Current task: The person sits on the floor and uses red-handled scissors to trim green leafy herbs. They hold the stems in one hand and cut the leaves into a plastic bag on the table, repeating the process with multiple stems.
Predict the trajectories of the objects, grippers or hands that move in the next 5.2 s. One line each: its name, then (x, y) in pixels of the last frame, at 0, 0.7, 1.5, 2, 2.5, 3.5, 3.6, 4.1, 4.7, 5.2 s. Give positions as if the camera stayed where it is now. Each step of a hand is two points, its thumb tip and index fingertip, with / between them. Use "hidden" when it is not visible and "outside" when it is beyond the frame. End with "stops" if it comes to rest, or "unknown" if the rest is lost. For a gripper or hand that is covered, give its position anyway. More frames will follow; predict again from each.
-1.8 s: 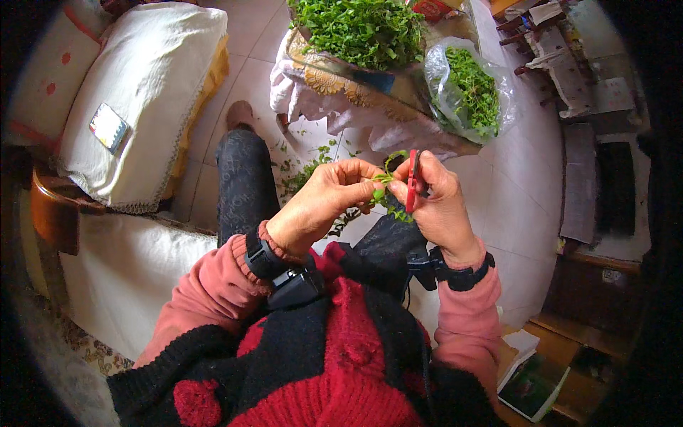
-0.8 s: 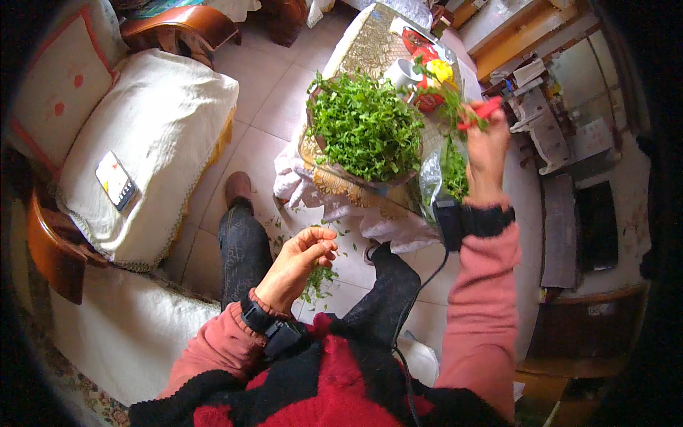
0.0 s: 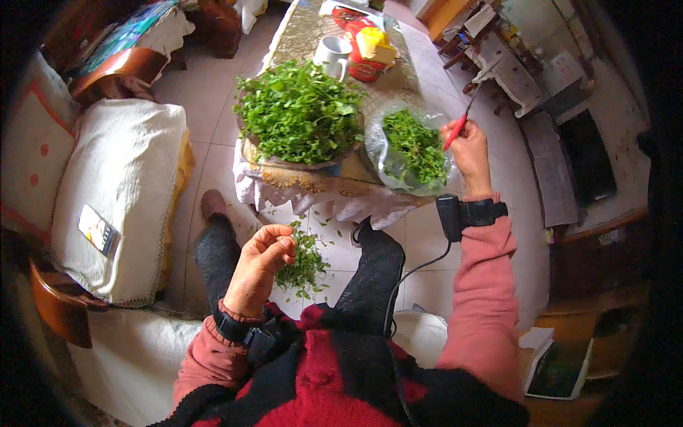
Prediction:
red-handled scissors: (461, 122) (419, 134) (476, 127) (509, 132) (441, 198) (375, 254) (376, 254) (361, 281) (353, 291) (356, 296)
bushy green herb sprig: hidden hidden (443, 119) (461, 132) (380, 244) (325, 296) (320, 297) (314, 298) (315, 306) (315, 313)
left hand: (287, 241)/(291, 234) (314, 253)/(317, 251) (304, 275)/(307, 270) (317, 262)/(322, 257) (291, 272)/(300, 261) (324, 286)/(323, 272) (321, 284)/(322, 268) (317, 279)/(318, 267) (319, 282)/(321, 275) (325, 286)/(325, 281)
right hand: (443, 131)/(448, 125) (414, 138)/(415, 141) (465, 133)/(471, 127) (481, 130)/(483, 125) (403, 221)/(412, 214) (341, 278)/(342, 269) (344, 279)/(343, 266) (355, 296)/(370, 283) (354, 305)/(369, 296) (351, 311)/(368, 300)

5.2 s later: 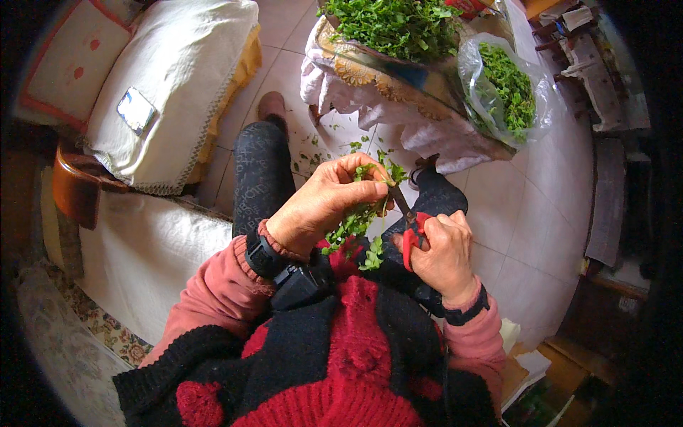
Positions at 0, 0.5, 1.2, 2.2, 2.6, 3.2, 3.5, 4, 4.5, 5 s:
red-handled scissors: (411, 223) (408, 225) (410, 222) (443, 150) (462, 155) (431, 154) (442, 166) (390, 153) (433, 146) (434, 135)
bushy green herb sprig: (361, 220) (360, 220) (358, 214) (355, 219) (352, 198) (357, 191) (352, 178) (351, 161) (400, 165) (413, 161)
left hand: (384, 188)/(385, 183) (385, 188)/(386, 187) (384, 185)/(395, 180) (387, 199)/(395, 202) (368, 162)/(387, 152) (369, 153)/(384, 136) (338, 132)/(370, 124) (346, 125)/(357, 115) (321, 125)/(338, 117) (355, 133)/(370, 119)
right hand: (399, 239)/(423, 232) (401, 239)/(423, 244) (392, 234)/(417, 245) (409, 157)/(417, 163) (427, 167)/(435, 163) (391, 170)/(401, 162) (401, 171)/(413, 159) (338, 177)/(367, 157) (398, 167)/(394, 161) (411, 162)/(400, 164)

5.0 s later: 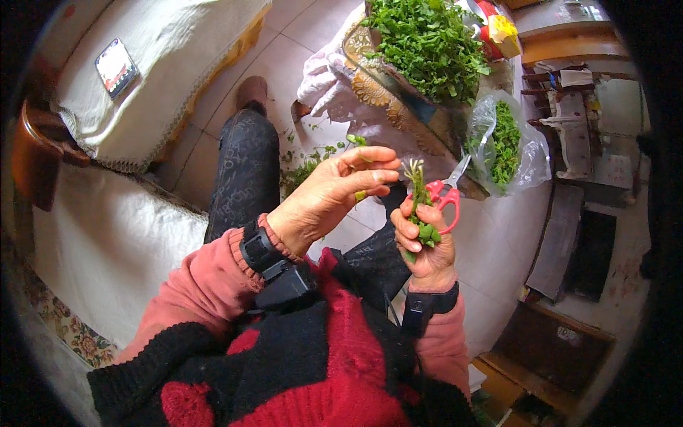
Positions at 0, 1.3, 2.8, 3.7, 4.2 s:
red-handled scissors: (448, 190) (523, 139) (478, 193) (561, 168) (502, 153)
bushy green herb sprig: (423, 208) hidden (442, 193) hidden hidden
left hand: (382, 173)/(392, 157) (347, 143)/(384, 147) (350, 170)/(349, 162) (355, 172)/(363, 172) (367, 184)/(375, 186)
right hand: (421, 209)/(410, 207) (494, 136)/(494, 148) (456, 196)/(459, 195) (543, 151)/(547, 164) (500, 160)/(506, 156)

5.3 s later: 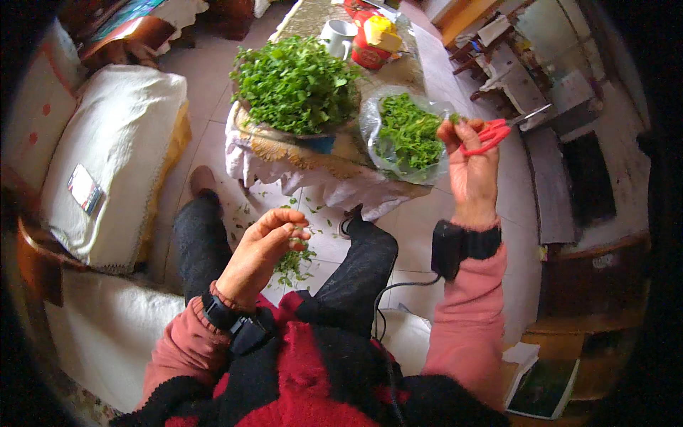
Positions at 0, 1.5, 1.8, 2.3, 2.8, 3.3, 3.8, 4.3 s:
red-handled scissors: (498, 129) (375, 214) (382, 239) (344, 276) (345, 283) (354, 280) (366, 246) (354, 237)
thin green herb sprig: (452, 122) (311, 248) (291, 226) (298, 228) (302, 241) (307, 248) (319, 247) (309, 258)
left hand: (291, 226)/(300, 219) (303, 250)/(309, 250) (295, 243)/(299, 238) (295, 245)/(302, 242) (306, 254)/(311, 252) (310, 258)/(313, 257) (307, 258)/(312, 257) (292, 250)/(301, 249)
right hand: (461, 125)/(468, 125) (331, 245)/(333, 240) (349, 262)/(351, 245) (339, 301)/(353, 291) (334, 307)/(361, 299) (340, 302)/(356, 300) (330, 267)/(344, 261) (340, 244)/(345, 237)

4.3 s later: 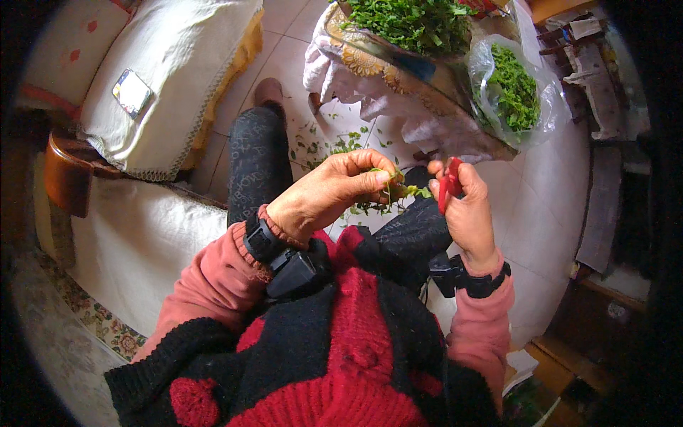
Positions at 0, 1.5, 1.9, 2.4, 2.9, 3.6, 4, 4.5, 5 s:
red-handled scissors: (448, 179) (431, 162) (437, 168) (489, 151) (475, 173) (438, 178) (458, 174) (440, 173) (399, 220)
thin green herb sprig: (401, 189) (359, 185) (390, 187) (408, 171) (402, 198) (407, 185) (419, 172) (403, 149) (385, 153)
left hand: (385, 175)/(393, 176) (376, 154)/(383, 161) (390, 176)/(398, 186) (357, 145)/(366, 138) (405, 177)/(410, 178) (397, 159)/(396, 170) (396, 159)/(398, 137) (420, 196)/(431, 182) (399, 166)/(417, 165)
right hand: (430, 183)/(438, 176) (411, 184)/(421, 173) (413, 180)/(424, 157) (448, 155)/(455, 159) (428, 177)/(438, 177) (417, 199)/(425, 185) (430, 188)/(441, 178) (425, 180)/(434, 165) (414, 210)/(421, 204)

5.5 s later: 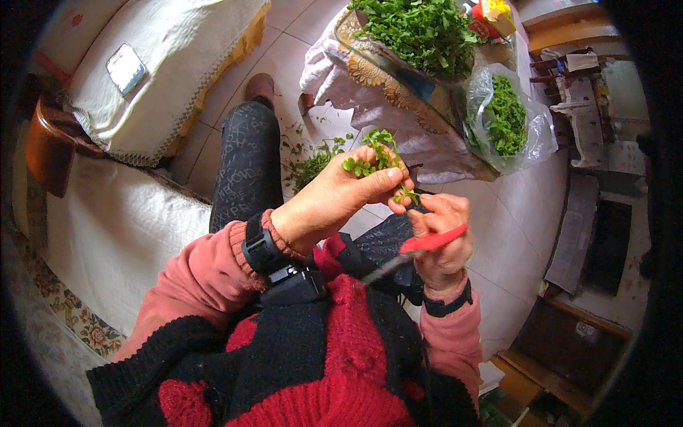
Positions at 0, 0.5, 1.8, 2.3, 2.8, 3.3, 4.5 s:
red-handled scissors: (418, 248) (457, 213) (472, 203) (493, 206) (450, 189) (461, 191) (472, 184)
thin green herb sprig: (379, 162) (381, 164) (378, 166) (369, 159) (386, 171) (369, 157) (404, 175)
left hand: (404, 174)/(410, 178) (404, 186)/(407, 186) (401, 181)/(403, 187) (391, 169)/(394, 172) (403, 191)/(411, 184) (390, 172)/(396, 165) (349, 132)/(357, 125)
right hand: (408, 215)/(426, 210) (428, 207)/(446, 203) (428, 207)/(449, 203) (448, 212)/(456, 211) (425, 195)/(438, 179) (434, 190)/(446, 184) (438, 198)/(449, 193)

